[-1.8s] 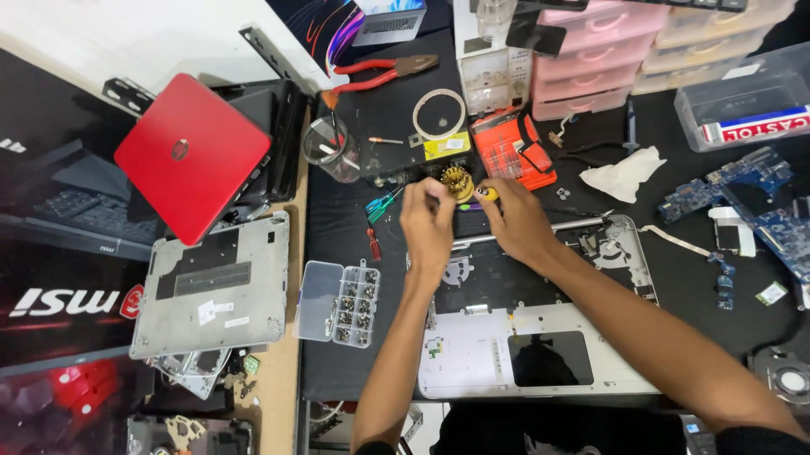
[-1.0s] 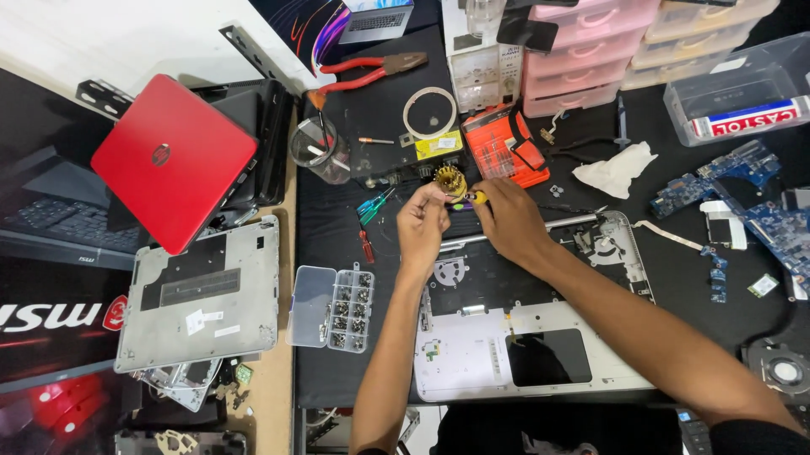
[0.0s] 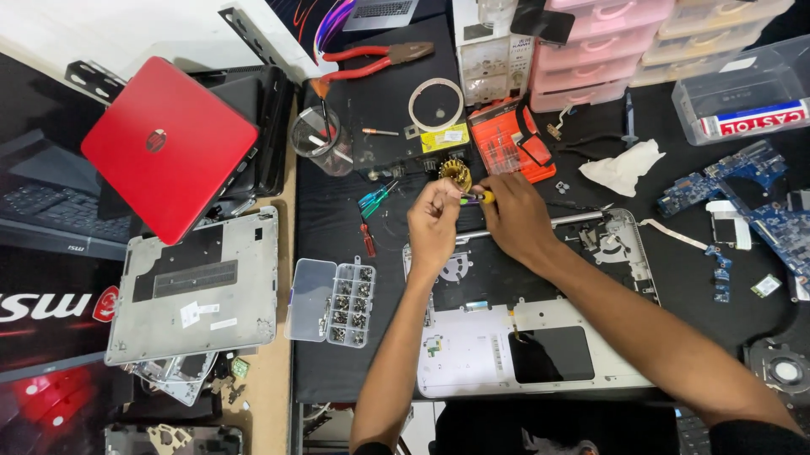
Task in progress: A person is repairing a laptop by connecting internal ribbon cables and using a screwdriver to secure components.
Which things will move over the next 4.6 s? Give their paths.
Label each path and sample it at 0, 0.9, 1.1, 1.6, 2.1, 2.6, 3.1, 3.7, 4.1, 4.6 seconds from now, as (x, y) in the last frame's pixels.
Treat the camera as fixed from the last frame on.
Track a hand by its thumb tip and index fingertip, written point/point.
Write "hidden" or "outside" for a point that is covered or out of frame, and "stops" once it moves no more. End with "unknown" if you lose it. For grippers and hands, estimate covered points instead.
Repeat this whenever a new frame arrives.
yellow and black screwdriver: (486, 197) (463, 224) (453, 239) (468, 229) (431, 232) (434, 237) (431, 239) hidden hidden hidden
left hand: (453, 194)/(459, 194) (422, 227)/(418, 215) (418, 246)/(411, 228) (410, 242)/(405, 232) (406, 237)/(402, 229) (408, 236)/(404, 228) (406, 237)/(404, 229) (400, 238)/(404, 228) stops
right hand: (479, 195)/(482, 189) (460, 230)/(464, 215) (459, 246)/(453, 234) (453, 238)/(456, 230) (415, 235)/(421, 233) (407, 245)/(416, 239) (404, 247)/(415, 243) (394, 247)/(395, 236) (390, 255)/(392, 248) (408, 255)/(412, 252)

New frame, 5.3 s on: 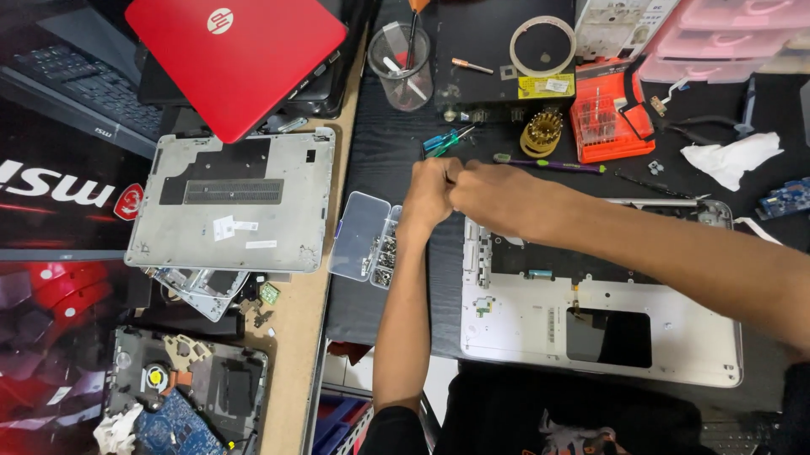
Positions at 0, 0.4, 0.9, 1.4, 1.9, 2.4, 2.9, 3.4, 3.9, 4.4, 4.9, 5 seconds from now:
right hand: (467, 204)/(478, 208) (469, 206)/(486, 202) (475, 213)/(494, 208) (482, 203)/(502, 199) (487, 209)/(485, 212) (477, 194)/(478, 209) (477, 212)/(474, 208) (462, 215)/(469, 206) (467, 200)/(478, 203) (483, 205)/(482, 210) (473, 212)/(477, 210) (464, 204)/(481, 200)

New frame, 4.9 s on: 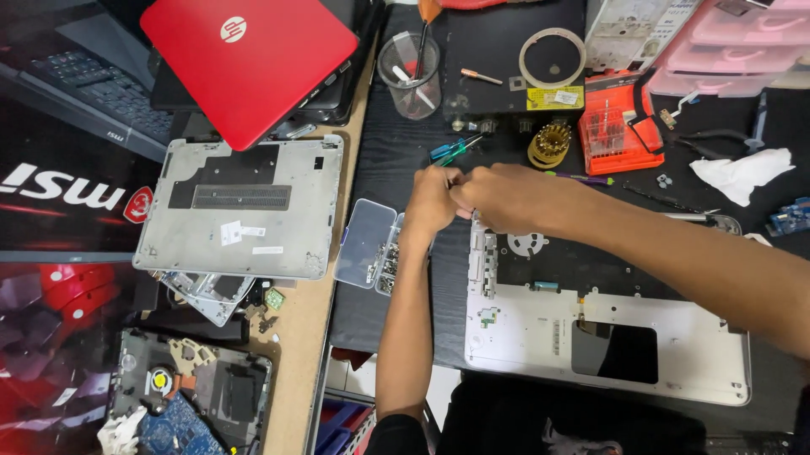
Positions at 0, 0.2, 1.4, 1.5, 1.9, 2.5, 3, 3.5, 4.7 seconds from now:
yellow and black screwdriver: hidden hidden (545, 188) (554, 187) (565, 185) (562, 189) (541, 204) (542, 205) (534, 214)
left hand: (459, 195)/(469, 192) (464, 200)/(471, 197) (488, 193)/(488, 182) (494, 197)/(494, 179) (518, 181)/(515, 167) (519, 187)/(520, 181) (398, 228)/(391, 225) (403, 208)/(398, 199) (482, 203)/(480, 199)
right hand: (479, 222)/(483, 219) (471, 214)/(488, 209) (527, 200)/(522, 185) (540, 191)/(537, 173) (552, 188)/(553, 172) (545, 192)/(546, 176) (527, 209)/(526, 196) (528, 211)/(529, 199) (524, 218)/(526, 207)

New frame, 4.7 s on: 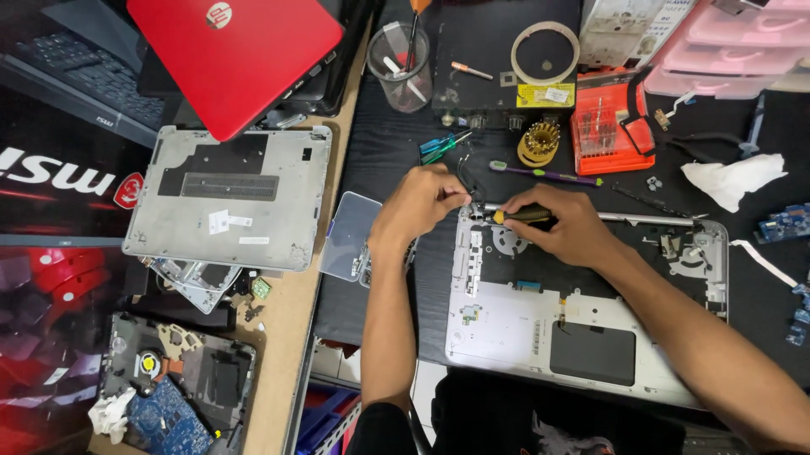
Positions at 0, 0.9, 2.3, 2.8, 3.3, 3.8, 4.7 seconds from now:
yellow and black screwdriver: (516, 216) (542, 199) (555, 194) stops
purple and green toothbrush: (545, 174) (545, 174) (551, 179) (573, 157) (571, 160) (569, 157) (585, 154)
left hand: (468, 202)/(466, 198) (474, 225)/(479, 215) (523, 189)/(526, 186) (508, 167)/(514, 156) (496, 169)/(498, 158) (511, 175)/(511, 167) (508, 173)/(490, 167)
right hand: (507, 220)/(509, 209) (524, 202)/(530, 193) (552, 180)/(554, 175) (581, 168)/(565, 150) (584, 166)/(566, 153) (590, 163)/(567, 146) (598, 156)/(583, 142)

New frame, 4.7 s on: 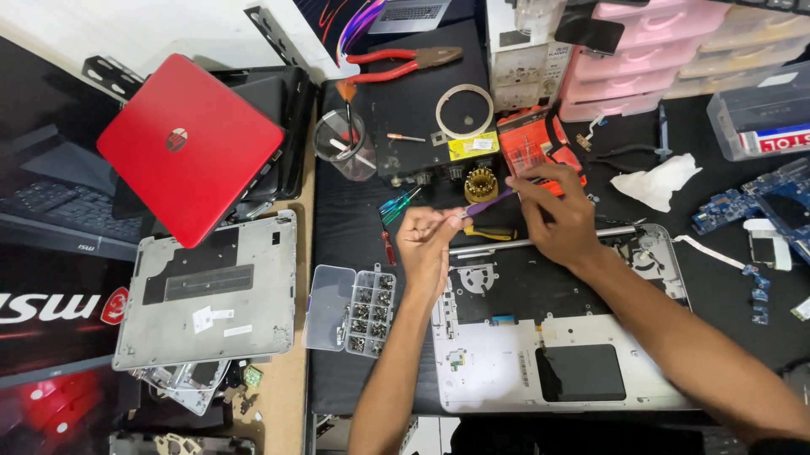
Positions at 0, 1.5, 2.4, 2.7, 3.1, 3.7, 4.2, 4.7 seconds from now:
left hand: (457, 218)/(440, 216) (472, 222)/(452, 217) (476, 228)/(457, 222) (478, 227)/(459, 222) (480, 229)/(460, 226) (479, 226)/(460, 225) (479, 229)/(458, 228) (473, 225)/(450, 226)
right hand: (528, 188)/(509, 181) (520, 194)/(520, 183) (520, 199)/(517, 189) (516, 201)/(513, 193) (521, 198)/(518, 188) (510, 208)/(512, 194) (506, 209)/(510, 193) (514, 199)/(516, 183)

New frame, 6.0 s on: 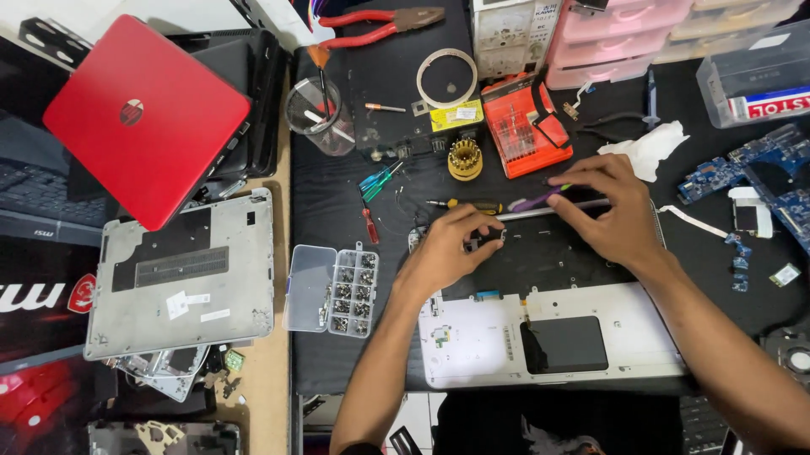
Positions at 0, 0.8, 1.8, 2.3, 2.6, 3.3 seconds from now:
purple and green toothbrush: (553, 193) (542, 211) (542, 213) (540, 217) (547, 208) (541, 209)
right hand: (551, 196)/(554, 178) (546, 212)/(545, 203) (543, 217)/(541, 207) (539, 223)/(537, 212) (548, 212)/(546, 201) (540, 218)/(536, 200)

